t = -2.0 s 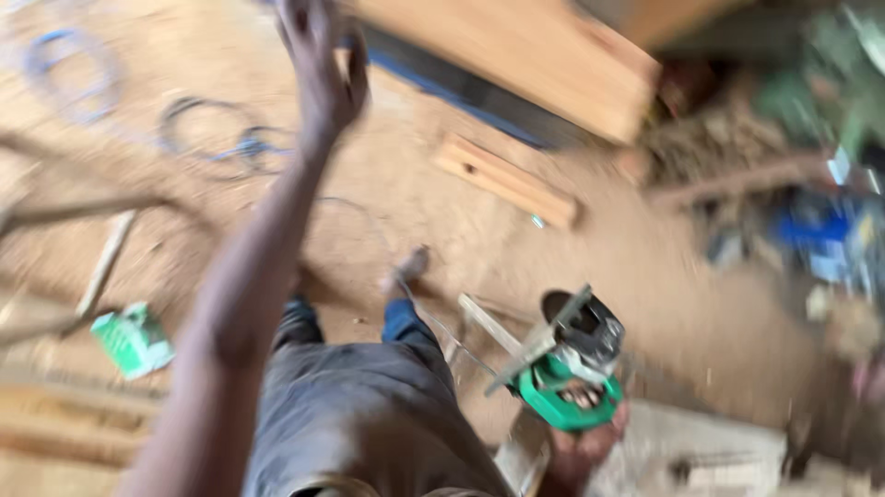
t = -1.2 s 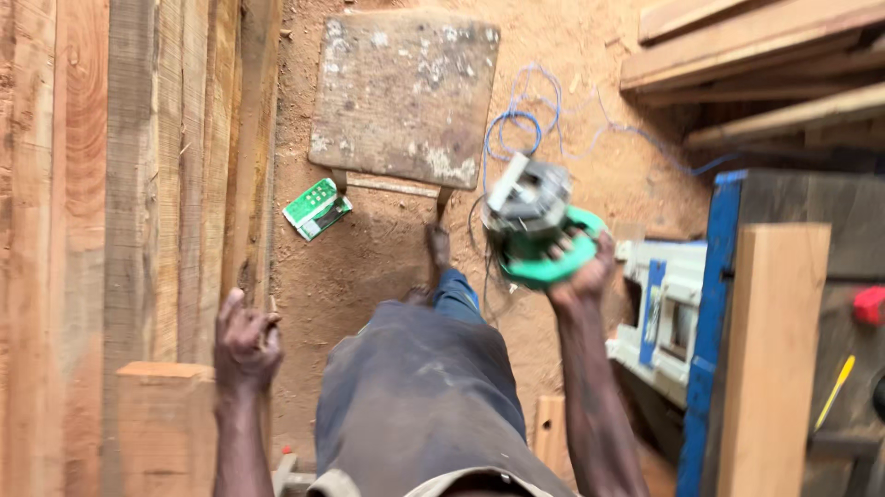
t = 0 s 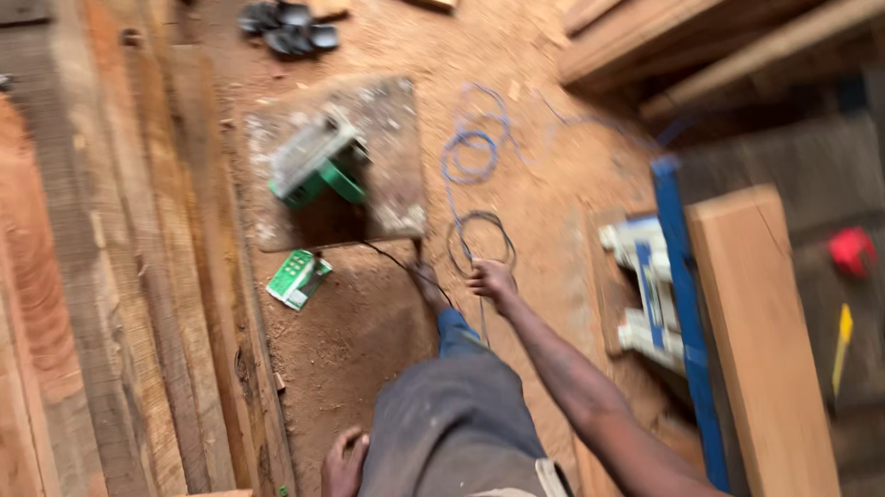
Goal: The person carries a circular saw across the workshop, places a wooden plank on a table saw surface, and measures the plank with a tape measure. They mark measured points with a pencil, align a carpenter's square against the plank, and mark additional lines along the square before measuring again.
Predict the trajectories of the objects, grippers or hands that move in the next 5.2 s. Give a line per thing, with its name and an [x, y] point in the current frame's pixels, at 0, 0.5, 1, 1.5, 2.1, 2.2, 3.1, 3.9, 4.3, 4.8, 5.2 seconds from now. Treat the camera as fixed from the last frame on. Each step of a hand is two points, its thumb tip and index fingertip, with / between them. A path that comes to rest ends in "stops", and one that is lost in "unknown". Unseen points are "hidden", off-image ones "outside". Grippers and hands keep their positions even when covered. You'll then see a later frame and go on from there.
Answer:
long wooden plank: [763, 345] [763, 345] [763, 345] [763, 345] [731, 365] [733, 368] [702, 336] [722, 323] [716, 316] [755, 319] [763, 366]
left hand: [370, 425]/[360, 414] [404, 435]/[398, 418] [449, 435]/[447, 418] [452, 420]/[438, 411] [515, 385]/[504, 370] [534, 354]/[524, 342] [726, 309]/[690, 263] [784, 302]/[739, 263] [805, 283]/[764, 262] outside/[875, 333] [681, 293]/[687, 289]
right hand: [471, 251]/[466, 262] outside outside outside outside outside outside outside outside outside outside

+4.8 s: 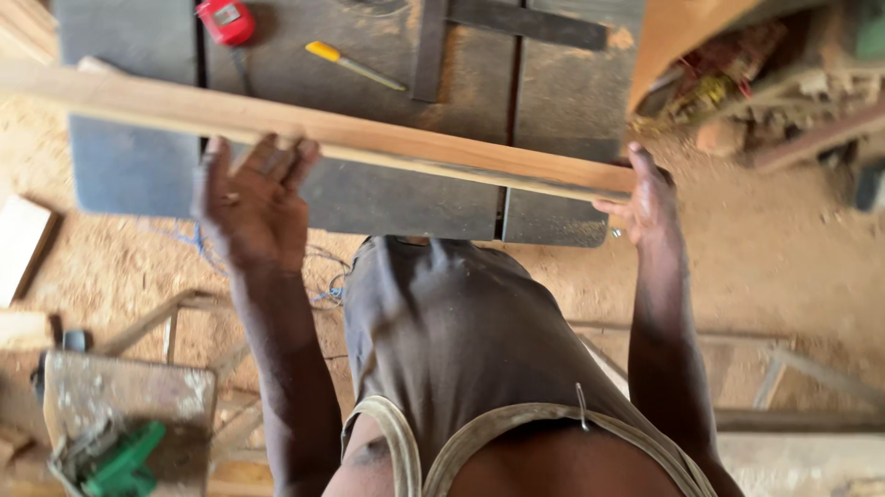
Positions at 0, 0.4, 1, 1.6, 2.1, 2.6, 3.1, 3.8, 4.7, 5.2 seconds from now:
long wooden plank: [325, 135] [366, 160] [294, 146] [314, 201] [332, 200] [376, 183] [371, 196] [374, 180] [361, 196] [378, 201]
left hand: [211, 154]/[250, 134] [219, 268]/[231, 246] [307, 153]/[333, 149] [261, 220]/[286, 215] [160, 205]/[218, 162] [265, 216]/[306, 180] [267, 238]/[279, 224] [280, 134]/[241, 194] [65, 185]/[51, 199] [97, 223]/[54, 216]
right hand: [638, 152]/[626, 151] [636, 146]/[640, 145] [644, 175]/[634, 174] [590, 294]/[592, 269] [590, 281]/[617, 268] [631, 178]/[645, 173] [700, 171]/[688, 158] [632, 189]/[694, 123] [734, 180]/[726, 152] [738, 235]/[735, 191]

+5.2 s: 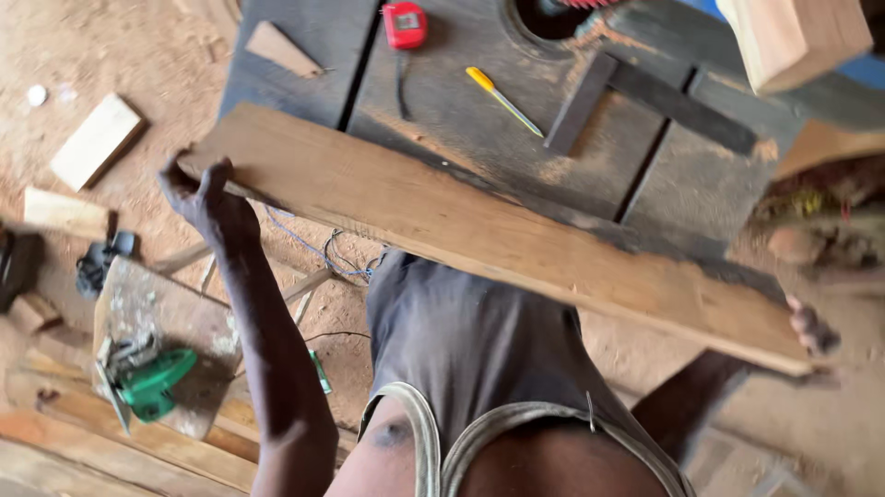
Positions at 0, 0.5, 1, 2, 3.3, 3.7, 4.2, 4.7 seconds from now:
long wooden plank: [498, 237] [482, 210] [507, 161] [460, 195] [531, 220] stops
yellow-capped pen: [503, 101] [503, 101] [503, 101] [503, 101] [649, 492] [662, 424] [781, 450] [717, 373]
dark metal carpenter's square: [636, 91] [636, 91] [636, 91] [636, 91] [646, 102] [643, 97] [635, 170] [851, 469]
left hand: [222, 168]/[187, 151] [221, 86]/[169, 96] outside/[175, 4] [192, 67]/[177, 62] [574, 134]/[564, 54] [587, 115]/[559, 39] [586, 157]/[572, 161] [692, 434]/[708, 394]
right hand: [825, 371]/[840, 330] [867, 347]/[832, 312] [843, 235]/[830, 224] [791, 289]/[797, 277] [617, 459]/[621, 458] [638, 417]/[642, 410] [753, 438]/[756, 437] [706, 412]/[694, 371]

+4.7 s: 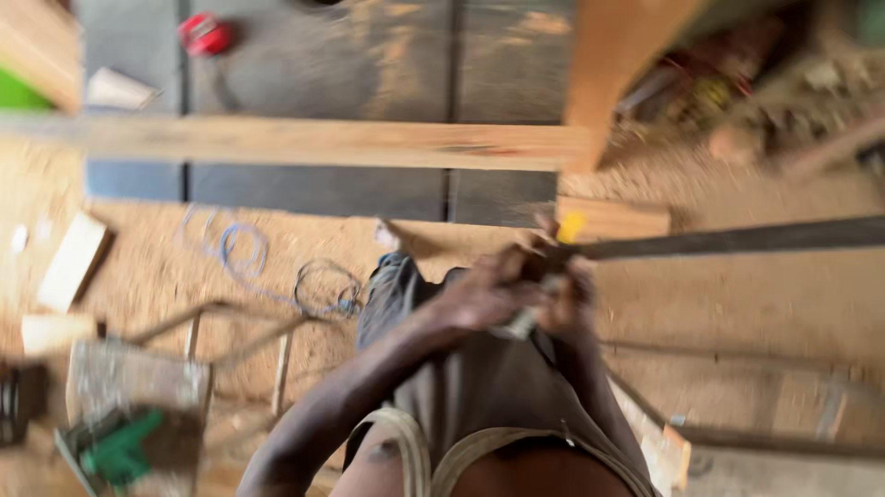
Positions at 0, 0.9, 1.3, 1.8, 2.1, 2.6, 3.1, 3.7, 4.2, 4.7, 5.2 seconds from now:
long wooden plank: [311, 141] [288, 164] [287, 204] [129, 258] [13, 116] [295, 202] [267, 169] [281, 189] [301, 170] [285, 154] [305, 175]
yellow-capped pen: [568, 229] [682, 116] [492, 45] [528, 58] [585, 89] [593, 245] [577, 195] [585, 246] [593, 194] [650, 187] [630, 127]
dark metal carpenter's square: [664, 246] [552, 80] [434, 60] [434, 74] stops
left hand: [549, 288]/[563, 250] [333, 151]/[340, 150] [309, 205]/[322, 199] [81, 327]/[78, 321] [115, 242]/[82, 226] [305, 229]/[331, 197] [297, 182]/[313, 168] [288, 201]/[316, 186] [310, 190]/[331, 159] [381, 164]/[378, 140] [287, 119]/[282, 91]
right hand: [573, 270]/[557, 240] [639, 127]/[663, 116] [488, 77]/[511, 64] [509, 97]/[533, 69] [550, 115]/[558, 107] [581, 255]/[576, 243] [545, 199]/[555, 211] [542, 244]/[556, 237] [561, 189]/[558, 205] [613, 191]/[608, 205] [608, 142]/[610, 148]

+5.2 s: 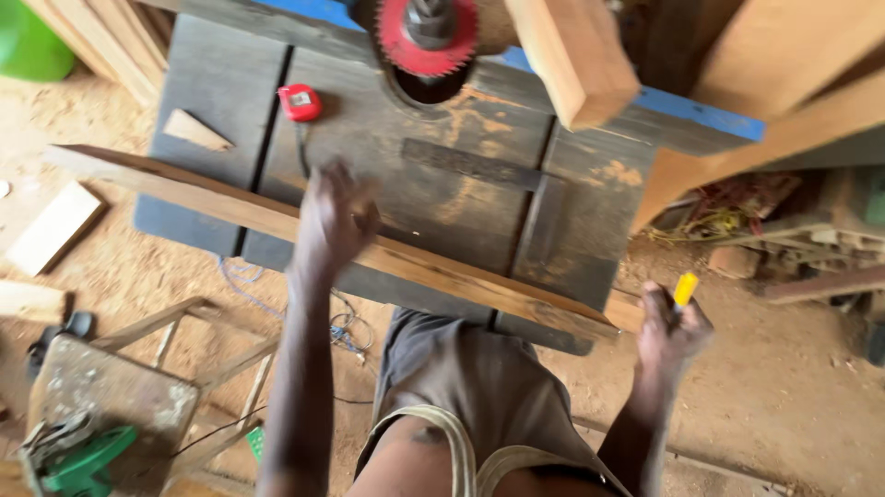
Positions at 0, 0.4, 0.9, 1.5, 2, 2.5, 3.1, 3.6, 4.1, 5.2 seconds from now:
red tape measure: [300, 102] [311, 115] [523, 301] outside outside outside outside outside outside outside
yellow-capped pen: [682, 294] [666, 393] [592, 459] outside outside outside outside outside outside outside
left hand: [367, 209]/[370, 184] [324, 131]/[312, 90] [542, 316]/[581, 289] outside outside outside outside outside outside outside
right hand: [653, 289]/[652, 292] [645, 379]/[645, 382] [585, 444]/[590, 439] outside outside outside outside outside outside outside

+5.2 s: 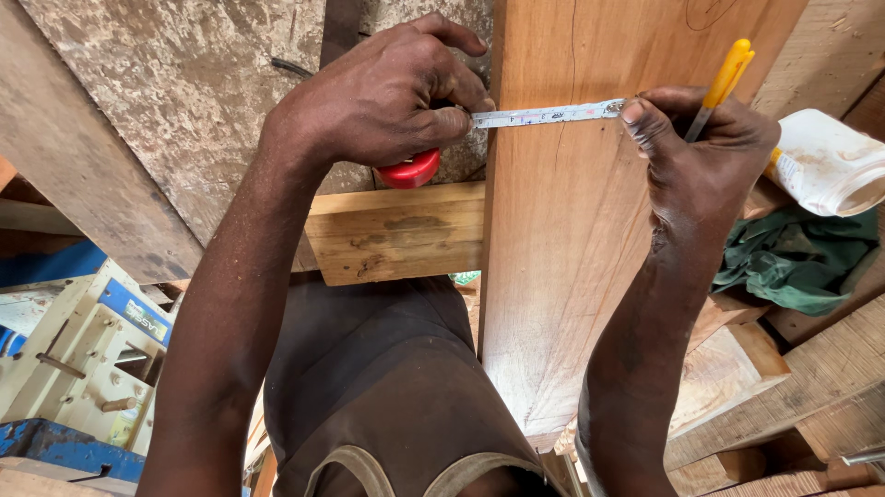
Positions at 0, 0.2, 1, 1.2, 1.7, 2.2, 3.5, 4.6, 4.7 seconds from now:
red tape measure: [409, 167] [409, 166] [405, 168] [408, 169] [412, 172] [494, 312] [380, 242] stops
yellow-capped pen: [719, 88] [722, 87] [733, 85] [747, 87] [763, 84] [755, 247] [754, 173] stops
left hand: [452, 122]/[478, 103] [457, 121]/[481, 102] [453, 118]/[474, 102] [458, 123]/[478, 105] [457, 124]/[470, 104] [528, 248]/[515, 257] [405, 192]/[449, 171] [402, 196]/[435, 180] [405, 200]/[437, 179]
right hand: [627, 107]/[647, 98] [627, 106]/[648, 98] [630, 101]/[648, 94] [629, 99]/[654, 94] [637, 95]/[667, 91] [704, 234]/[695, 214] [706, 157]/[714, 162] [705, 165]/[709, 178] [705, 167]/[708, 180]

